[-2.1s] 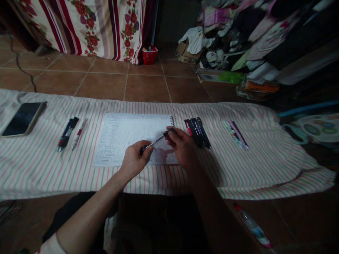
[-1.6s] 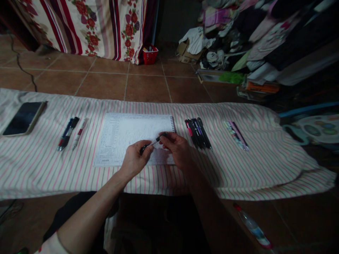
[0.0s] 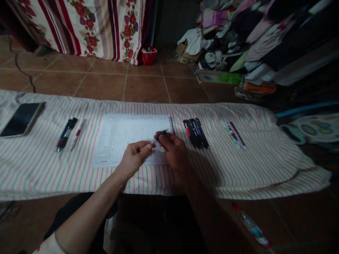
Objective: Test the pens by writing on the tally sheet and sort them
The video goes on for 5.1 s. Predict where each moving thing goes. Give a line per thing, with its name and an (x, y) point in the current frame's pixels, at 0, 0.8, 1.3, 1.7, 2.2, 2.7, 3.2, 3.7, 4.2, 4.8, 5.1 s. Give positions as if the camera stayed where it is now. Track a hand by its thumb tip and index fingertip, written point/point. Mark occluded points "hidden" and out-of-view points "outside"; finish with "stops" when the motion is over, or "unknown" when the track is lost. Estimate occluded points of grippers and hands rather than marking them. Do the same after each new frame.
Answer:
clear pen with black grip: (155, 141) (153, 141) (153, 140) (153, 141) (154, 141) (153, 141) (154, 141) (155, 140) (142, 134) stops
left hand: (154, 144)/(155, 148) (153, 145)/(155, 147) (154, 144)/(155, 148) (150, 146)/(153, 144) (152, 148)/(154, 141) (152, 146)/(154, 145) (151, 149)/(154, 140) (152, 145)/(154, 141) (142, 140)/(142, 137) (140, 140)/(142, 135) (140, 140)/(141, 133)
right hand: (159, 136)/(157, 134) (163, 134)/(156, 130) (160, 135)/(159, 130) (160, 135)/(161, 135) (161, 134)/(162, 138) (161, 135)/(158, 131) (160, 134)/(159, 137) (160, 134)/(159, 134) (171, 132)/(168, 130) (165, 133)/(163, 131) (167, 130)/(164, 128)

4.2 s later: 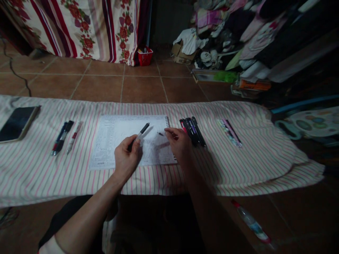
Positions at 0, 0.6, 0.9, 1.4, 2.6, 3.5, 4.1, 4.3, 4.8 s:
clear pen with black grip: (139, 135) (140, 135) (139, 135) (143, 138) (147, 139) stops

